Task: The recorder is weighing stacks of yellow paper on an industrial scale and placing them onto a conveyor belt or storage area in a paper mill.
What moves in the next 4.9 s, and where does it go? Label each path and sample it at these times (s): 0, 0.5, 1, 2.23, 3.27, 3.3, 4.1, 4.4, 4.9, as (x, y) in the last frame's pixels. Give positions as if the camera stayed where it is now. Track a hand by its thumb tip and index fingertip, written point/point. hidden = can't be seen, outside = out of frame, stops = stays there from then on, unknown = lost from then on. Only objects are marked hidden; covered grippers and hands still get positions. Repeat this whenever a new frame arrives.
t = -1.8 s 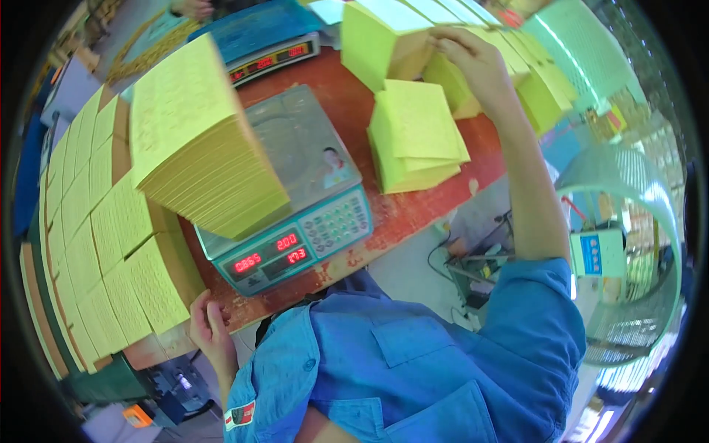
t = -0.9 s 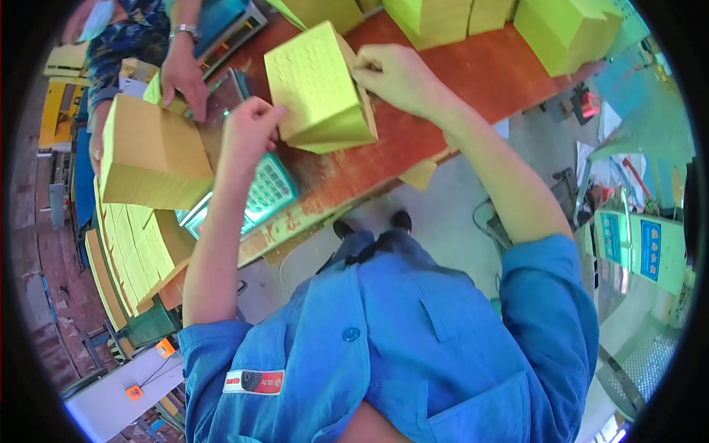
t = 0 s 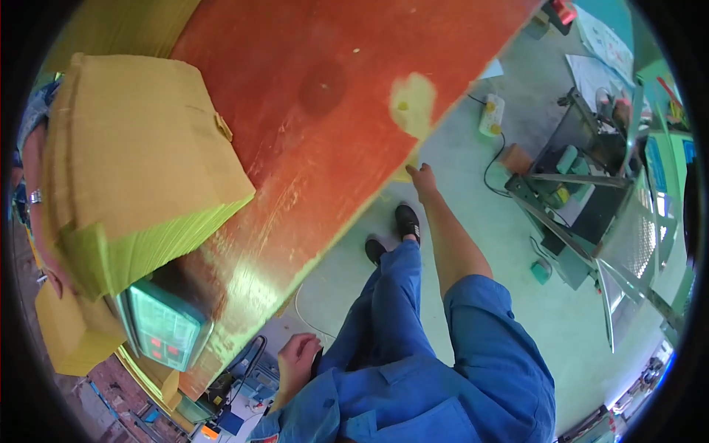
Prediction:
thin bundle of yellow sheets: (404, 172) (419, 236) outside (417, 38) (218, 23) (218, 23) (325, 97) (358, 96) (283, 169)
left hand: (314, 343)/(315, 339) (374, 328)/(373, 311) (336, 376)/(326, 355) (325, 100)/(309, 75) (116, 152)/(122, 155) (115, 159)/(122, 165) (106, 137)/(100, 123) (120, 141)/(105, 121) (129, 359)/(119, 360)
right hand: (406, 168)/(423, 164) (437, 244)/(435, 230) (488, 353)/(504, 337) (528, 32)/outside (235, 49)/(224, 59) (231, 55)/(223, 65) (346, 74)/(325, 55) (375, 87)/(344, 62) outside/(134, 442)

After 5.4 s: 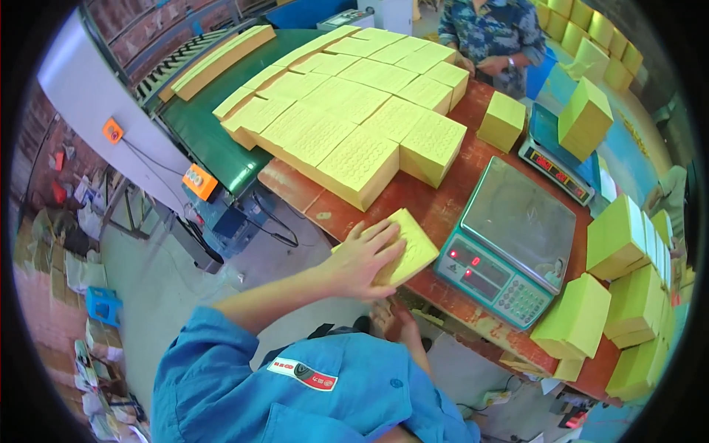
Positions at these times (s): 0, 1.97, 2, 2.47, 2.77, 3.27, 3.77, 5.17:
yellow paper stack: (397, 249) (534, 215) stops
yellow paper stack: (432, 146) (423, 170) (414, 175) (384, 245) (374, 247) (365, 260) (520, 192) (560, 183)
left hand: (391, 286)/(402, 241) (436, 183)/(449, 161) (429, 192)/(442, 169) (352, 264)/(364, 231) (329, 248)/(350, 255) (338, 265)/(347, 251) (495, 152)/(500, 158) (524, 143)/(531, 161)
right hand: (396, 306)/(387, 293) (413, 182)/(415, 151) (403, 187)/(404, 156) (400, 231)/(405, 227) (397, 242)/(403, 242) (387, 266)/(397, 260) (567, 240)/(540, 226) (582, 213)/(572, 207)

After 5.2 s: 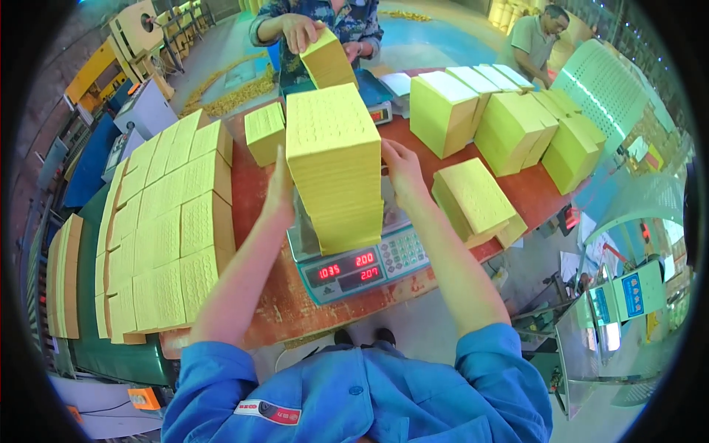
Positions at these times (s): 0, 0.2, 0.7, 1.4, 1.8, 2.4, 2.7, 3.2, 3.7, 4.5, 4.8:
yellow paper stack: (347, 219) (347, 219) (347, 219) (347, 219) (347, 219) (329, 243) (328, 239) (404, 197) (545, 200) (549, 181) (551, 183)
yellow paper stack: (335, 144) (338, 142) (330, 150) (330, 150) (330, 150) (316, 174) (314, 171) (347, 120) (541, 161) (564, 154) (568, 152)
left hand: (278, 149)/(302, 150) (290, 151)/(321, 149) (192, 265)/(223, 240) (213, 323)/(243, 298) (217, 219)/(237, 201) (290, 142)/(302, 150) (279, 138)/(292, 149) (268, 159)/(290, 151) (538, 153)/(530, 161) (563, 146)/(546, 153) (566, 183)/(555, 178)
right hand: (377, 141)/(368, 143) (378, 141)/(363, 148) (437, 219)/(408, 212) (443, 294)/(424, 294) (432, 286)/(415, 286) (356, 184)/(352, 174) (368, 261)/(354, 258) (463, 225)/(439, 215) (553, 206)/(542, 204) (553, 208)/(551, 208) (529, 243)/(527, 244)

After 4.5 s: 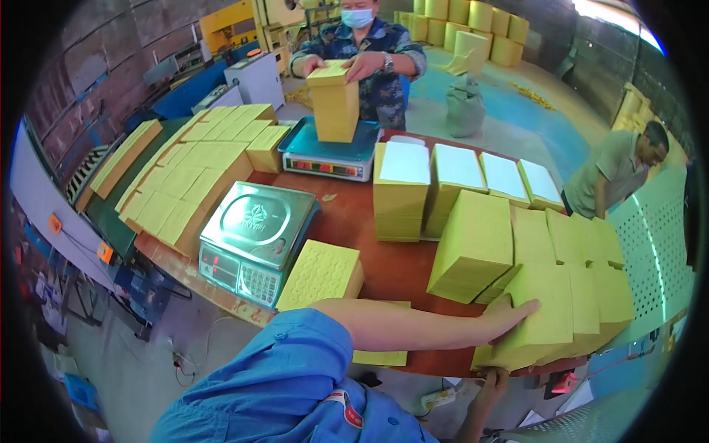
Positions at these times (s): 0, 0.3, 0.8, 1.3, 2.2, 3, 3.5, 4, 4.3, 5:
yellow paper stack: (186, 227) (186, 227) (186, 227) (191, 228) (184, 274) (255, 203) (251, 207) (250, 209) (221, 215) (221, 215)
yellow paper stack: (211, 185) (211, 185) (211, 185) (211, 185) (211, 185) (211, 185) (202, 186) (218, 203) (191, 237) (179, 278)
left hand: (537, 304)/(520, 301) (439, 352)/(459, 337) (157, 253)/(165, 251) (198, 234)/(196, 211) (175, 271)/(168, 251) (245, 204)/(268, 201) (212, 191)/(209, 172) (230, 211)/(223, 185) (198, 256)/(197, 225) (156, 286)/(178, 284)
right hand: (494, 370)/(492, 369) (423, 385)/(423, 383) (232, 324)/(232, 322) (198, 307)/(199, 308) (195, 298)/(193, 294) (247, 228)/(252, 192) (254, 240)/(249, 208) (256, 239)/(250, 206) (195, 230)/(190, 199) (180, 265)/(191, 264)

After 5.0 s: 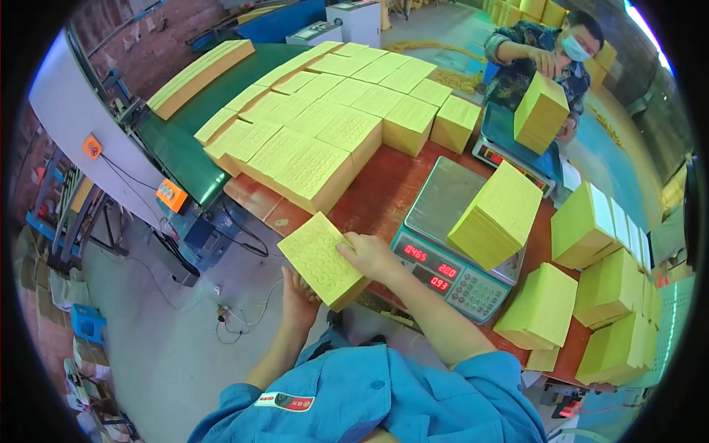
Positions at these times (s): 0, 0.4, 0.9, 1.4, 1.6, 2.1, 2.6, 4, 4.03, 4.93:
yellow paper stack: (325, 261) (329, 278) (540, 158) (534, 173) (530, 170) (532, 173) (523, 159) (510, 153) stops
left hand: (283, 269)/(308, 263) (307, 280)/(304, 255) (520, 110)/(526, 125) (528, 138)/(525, 153) (524, 137)/(521, 151) (497, 138)/(502, 152) (481, 142)/(494, 158) (389, 183)/(401, 186) (397, 170)/(408, 172) (513, 127)/(517, 126)
right hand: (340, 248)/(347, 245) (357, 280)/(364, 279) (576, 191)/(553, 181) (558, 194)/(541, 194) (554, 194)/(537, 195) (555, 208)/(548, 198) (541, 189)/(523, 185) (466, 344)/(461, 333) (469, 337)/(465, 325) (485, 312)/(477, 299)

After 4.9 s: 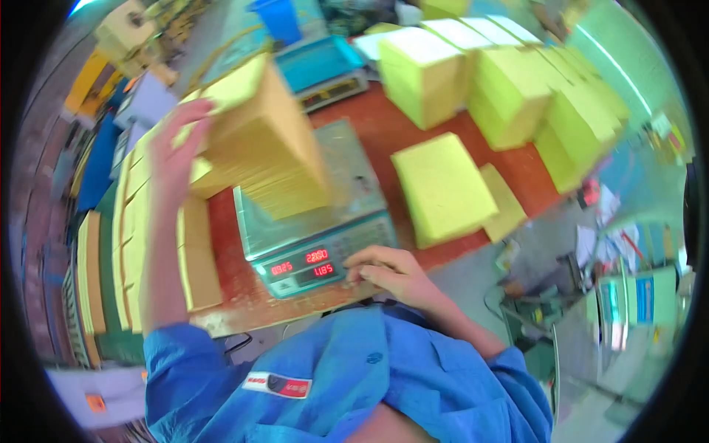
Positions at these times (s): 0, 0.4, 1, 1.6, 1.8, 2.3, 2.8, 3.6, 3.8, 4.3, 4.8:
yellow paper stack: (285, 179) (285, 179) (285, 179) (285, 179) (285, 179) (285, 179) (285, 179) (289, 202) (290, 235) (299, 232) (529, 169)
yellow paper stack: (253, 124) (253, 124) (253, 124) (253, 124) (253, 124) (253, 124) (253, 124) (254, 138) (246, 182) (244, 183) (513, 131)
few embossed yellow sheets: (235, 86) (492, 168) (489, 159) (443, 180) (444, 179) (443, 180) (443, 180) (443, 180) (443, 180) (443, 180) hidden
left hand: (202, 123)/(206, 115) (468, 287)/(482, 265) (400, 214)/(390, 204) (408, 204)/(400, 189) (410, 204)/(400, 190) (410, 210)/(393, 186) (176, 209)/(187, 200) (223, 113)/(245, 122) (213, 152)/(242, 162) (197, 162)/(222, 156) (506, 108)/(507, 121)
right hand: (364, 272)/(349, 267) (516, 235)/(497, 190) (512, 184)/(499, 156) (487, 196)/(480, 175) (489, 197)/(484, 176) (487, 189)/(476, 181) (494, 213)/(497, 192) (309, 134)/(304, 125) (321, 205)/(326, 179) (316, 247)/(302, 240) (552, 183)/(535, 175)

